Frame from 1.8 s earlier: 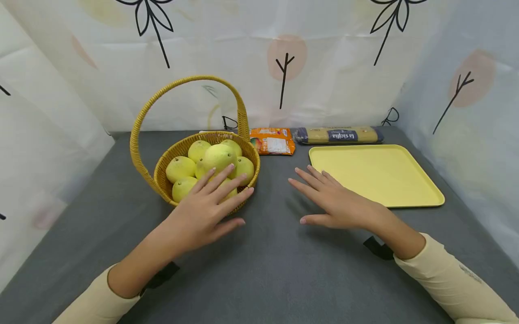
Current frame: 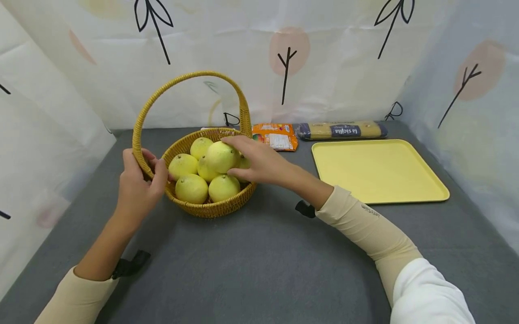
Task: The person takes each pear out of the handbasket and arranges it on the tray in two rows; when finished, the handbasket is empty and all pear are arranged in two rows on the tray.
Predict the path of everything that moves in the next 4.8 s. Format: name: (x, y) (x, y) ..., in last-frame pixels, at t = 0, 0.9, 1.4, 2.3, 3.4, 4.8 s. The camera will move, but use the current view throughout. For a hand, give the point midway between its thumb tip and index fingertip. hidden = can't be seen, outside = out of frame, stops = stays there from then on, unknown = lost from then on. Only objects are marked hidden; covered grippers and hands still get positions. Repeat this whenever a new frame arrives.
yellow-green pear: (222, 157) (231, 157) (270, 150) (315, 133) (325, 142) hidden
left hand: (155, 160) (166, 185) stops
right hand: (223, 156) (230, 158) (268, 149) (315, 129) (324, 136) (285, 138)

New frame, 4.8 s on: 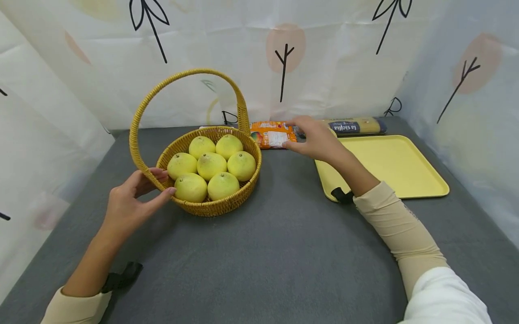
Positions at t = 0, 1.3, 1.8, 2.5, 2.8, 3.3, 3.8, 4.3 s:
yellow-green pear: hidden (239, 166) (239, 165) (243, 149) (248, 149) (273, 150) (295, 140) (311, 128)
right hand: (283, 135) (235, 164) (236, 163) (238, 147) (242, 145) (268, 146) (291, 138) (309, 124)

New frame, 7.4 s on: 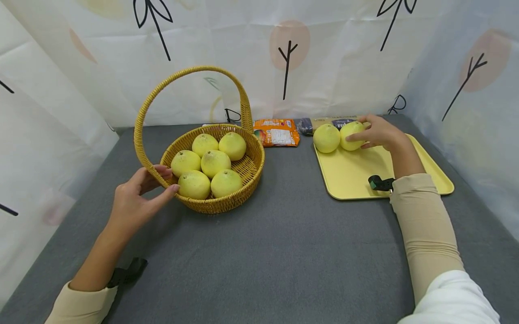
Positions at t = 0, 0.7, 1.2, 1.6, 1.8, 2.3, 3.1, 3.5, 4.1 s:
yellow-green pear: (226, 184) (226, 184) (226, 184) (226, 184) (226, 184) (224, 183) (225, 169) (250, 147) (263, 141)
right hand: (353, 128) (352, 114) (301, 125) (243, 160) (229, 174) (219, 179) (221, 160) (249, 135) (260, 130)

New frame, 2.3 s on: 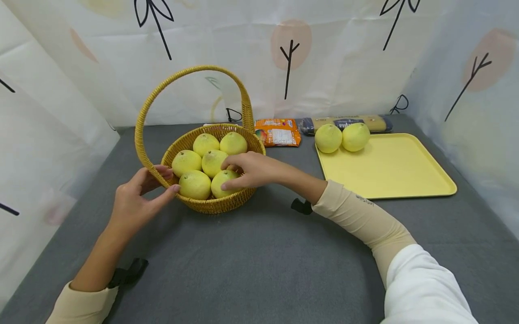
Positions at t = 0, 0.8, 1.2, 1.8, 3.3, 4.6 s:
yellow-green pear: (225, 184) (226, 170) (251, 147) (265, 141) (344, 111) (387, 121)
right hand: (220, 179) (222, 160) (250, 135) (262, 130) (346, 101) (391, 109)

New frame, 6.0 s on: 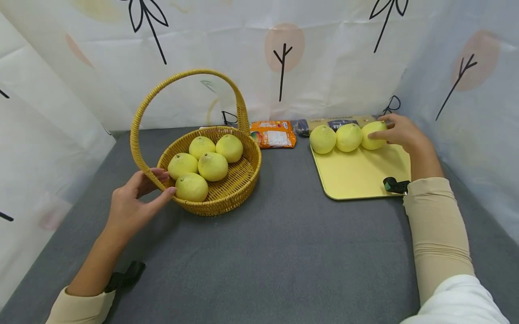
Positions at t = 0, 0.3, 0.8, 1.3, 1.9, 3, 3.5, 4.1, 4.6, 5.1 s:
yellow-green pear: (230, 148) (230, 148) (230, 148) (230, 148) (227, 147) (227, 143) (237, 146) (263, 138) (296, 123) (357, 102)
right hand: (375, 125) (373, 119) (308, 122) (236, 142) (225, 150) (223, 141) (232, 143) (259, 135) (295, 119) (359, 95)

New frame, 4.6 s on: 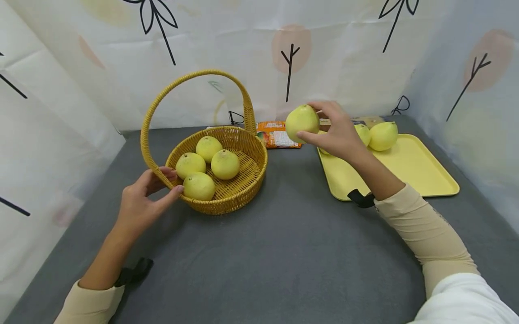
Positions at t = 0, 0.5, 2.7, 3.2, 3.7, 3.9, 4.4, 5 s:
yellow-green pear: (302, 123) (364, 103) (414, 138) (410, 138) stops
right hand: (302, 119) (366, 96) (430, 129) (398, 100) (300, 130) (273, 139) (234, 152) (218, 159)

